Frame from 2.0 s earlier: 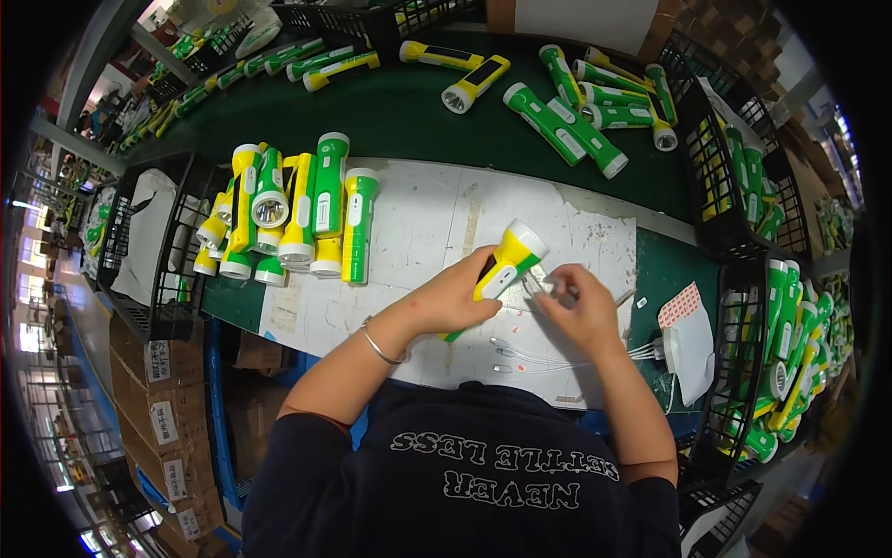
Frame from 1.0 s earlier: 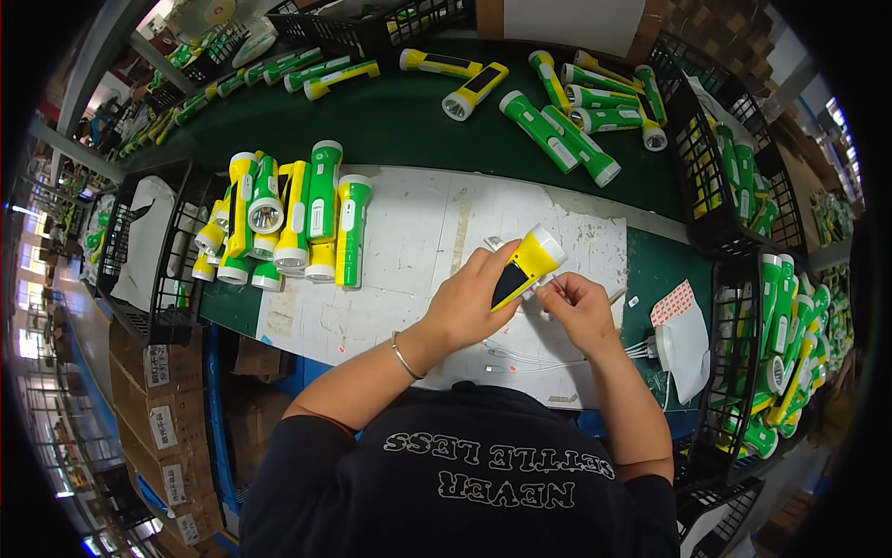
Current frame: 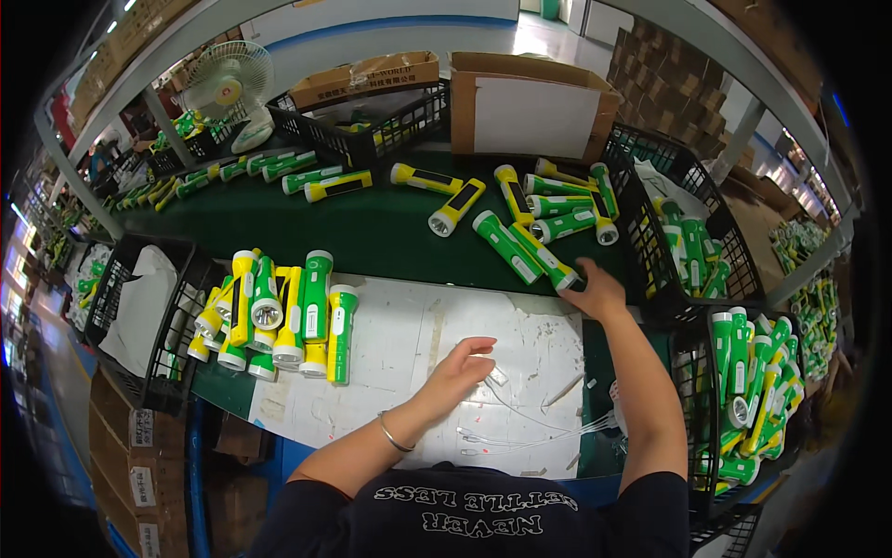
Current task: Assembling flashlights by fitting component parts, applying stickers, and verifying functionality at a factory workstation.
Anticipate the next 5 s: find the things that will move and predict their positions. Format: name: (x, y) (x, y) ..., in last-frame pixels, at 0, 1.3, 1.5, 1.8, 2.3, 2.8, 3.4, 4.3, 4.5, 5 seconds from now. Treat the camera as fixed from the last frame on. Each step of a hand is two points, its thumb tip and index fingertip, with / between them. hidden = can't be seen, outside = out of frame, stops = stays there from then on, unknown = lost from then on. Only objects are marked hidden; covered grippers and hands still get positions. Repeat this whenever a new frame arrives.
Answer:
green and yellow flashlight: (545, 258) (474, 385) (473, 385) (478, 375) (469, 363) (473, 389) (479, 395) (484, 372) (486, 371) (506, 335)
left hand: (487, 365)/(490, 345) (476, 356)/(492, 369) (478, 358)/(491, 366) (482, 351)/(492, 355) (464, 337)/(478, 337) (492, 390)/(490, 372) (451, 423)/(453, 386) (486, 400)/(476, 362) (480, 395)/(473, 358) (505, 374)/(496, 332)
right hand: (570, 289)/(587, 260) (511, 401)/(516, 390) (510, 406)/(514, 404) (495, 408)/(499, 402) (474, 438)/(498, 435) (517, 374)/(527, 354) (515, 414)/(518, 361) (508, 386)/(508, 385) (506, 384)/(506, 383) (510, 386)/(521, 360)

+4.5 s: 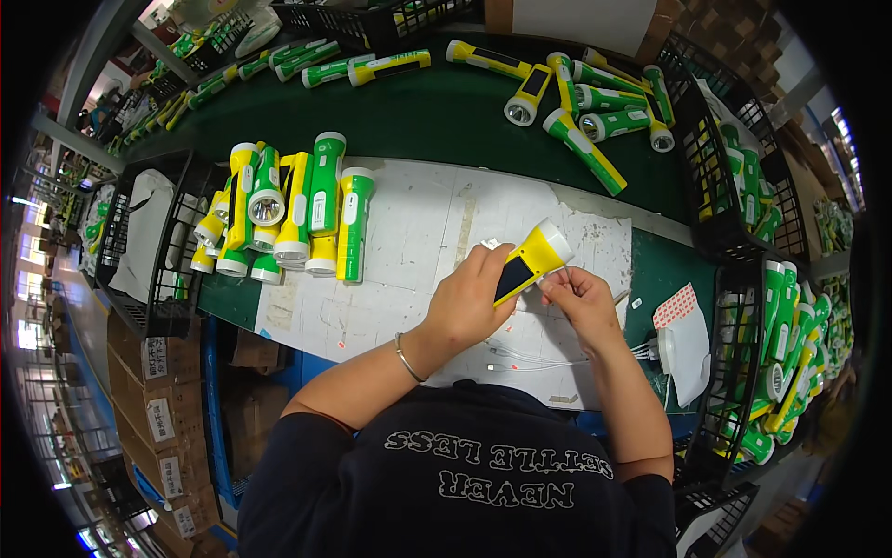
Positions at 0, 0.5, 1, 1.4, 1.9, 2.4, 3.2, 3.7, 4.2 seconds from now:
green and yellow flashlight: (521, 271) (548, 228) (744, 151) hidden hidden hidden hidden hidden hidden
green and yellow flashlight: (585, 152) (585, 152) (585, 152) (588, 158) (519, 268) (513, 289) (504, 291) (506, 314) (495, 304)
left hand: (512, 299)/(506, 253) (547, 276)/(536, 224) (503, 268)/(506, 238) (503, 248)/(512, 234) (512, 231)/(532, 248) (518, 247)/(529, 258) (527, 272)/(525, 259) (512, 327)/(518, 283) (488, 340)/(490, 299)
right hand: (543, 288)/(542, 287) (549, 291)/(563, 262) (721, 161)/(745, 162) (596, 191)/(592, 212) (506, 339)/(519, 336) (539, 323)/(545, 320) (523, 307)/(554, 322) (556, 322)/(563, 267) (542, 319)/(552, 267)

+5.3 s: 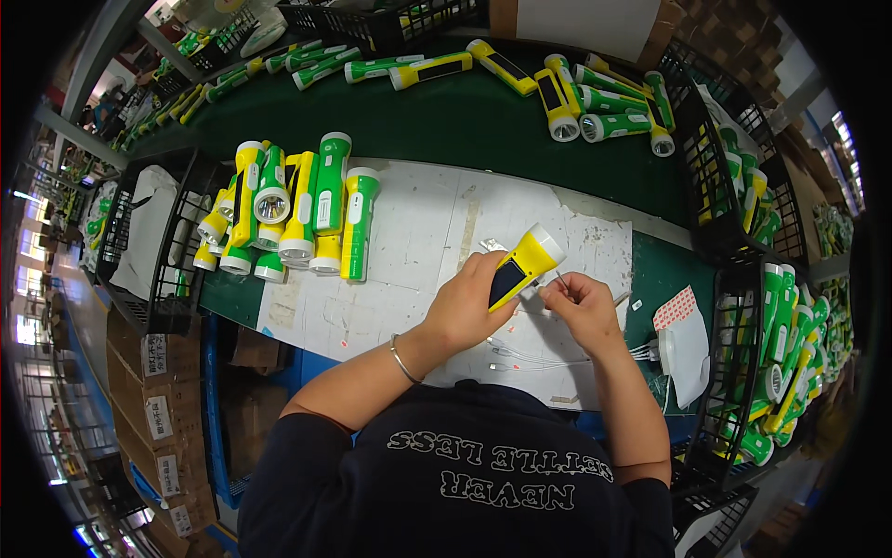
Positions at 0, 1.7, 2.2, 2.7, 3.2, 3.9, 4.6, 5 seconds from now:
green and yellow flashlight: (616, 126) (616, 126) (617, 171) (498, 343) (504, 296) (510, 286) (494, 286) (504, 296)
white charging cable: (574, 318) (564, 341) hidden hidden hidden hidden hidden hidden
left hand: (510, 302)/(502, 259) (511, 276)/(527, 267) (520, 260)/(522, 242) (538, 286)/(562, 307) (513, 258)/(527, 270) (523, 254)/(528, 254) (519, 266)/(517, 251) (500, 317)/(505, 276)
right hand: (542, 294)/(545, 298) (609, 158)/(622, 127) (631, 204)/(643, 167) (581, 307)/(566, 260) (550, 309)/(556, 279) (526, 326)/(531, 316) (521, 299)/(555, 313) (553, 314)/(555, 260)

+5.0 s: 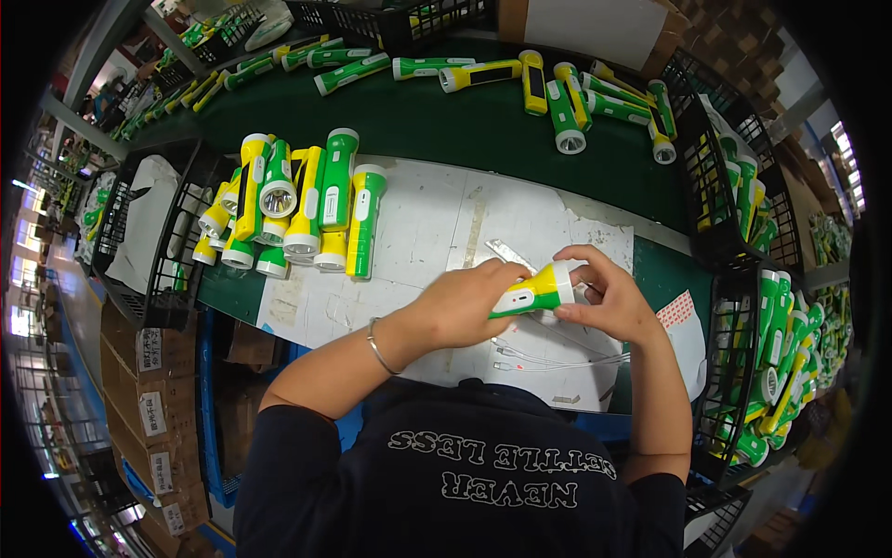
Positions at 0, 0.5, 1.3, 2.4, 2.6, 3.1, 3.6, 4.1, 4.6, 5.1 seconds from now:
green and yellow flashlight: (519, 296) (512, 282) (531, 280) (736, 174) (729, 154) hidden hidden hidden hidden hidden
green and yellow flashlight: (564, 116) (564, 116) (564, 116) (564, 116) (564, 116) (564, 116) (566, 140) (539, 303) (505, 281) (517, 279)
white charging cable: hidden hidden (580, 320) (559, 334) stops
left hand: (508, 318)/(513, 277) (501, 328)/(503, 281) (521, 310)/(518, 256) (517, 268)/(522, 236) (503, 254)/(508, 228) (515, 255)/(520, 240) (506, 264)/(500, 225) (555, 280)/(566, 295) (511, 250)/(525, 263) (523, 251)/(532, 255)
right hand: (561, 315)/(563, 263) (538, 309)/(548, 269) (550, 294)/(550, 298) (729, 211)/(753, 200) (725, 192)/(753, 182) (674, 135)/(684, 124) (563, 185)/(564, 142) (589, 275)/(575, 226) (554, 304)/(558, 286) (543, 315)/(549, 312)

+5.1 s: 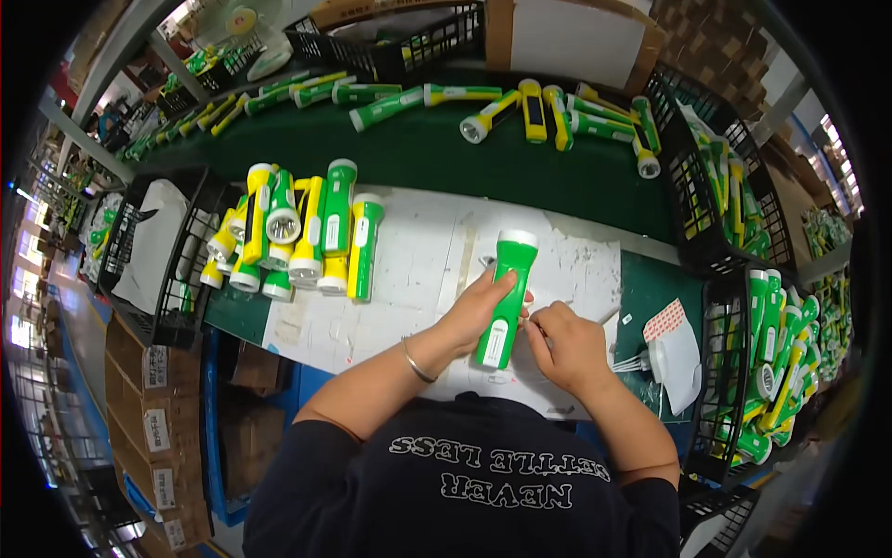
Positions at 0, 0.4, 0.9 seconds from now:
green and yellow flashlight: (506, 300) (490, 290) (489, 287)
left hand: (510, 273)/(519, 277) (479, 260)/(503, 270) (491, 260)/(502, 262)
right hand: (531, 332)/(536, 329) (504, 391)/(514, 387) (483, 410)/(493, 400)

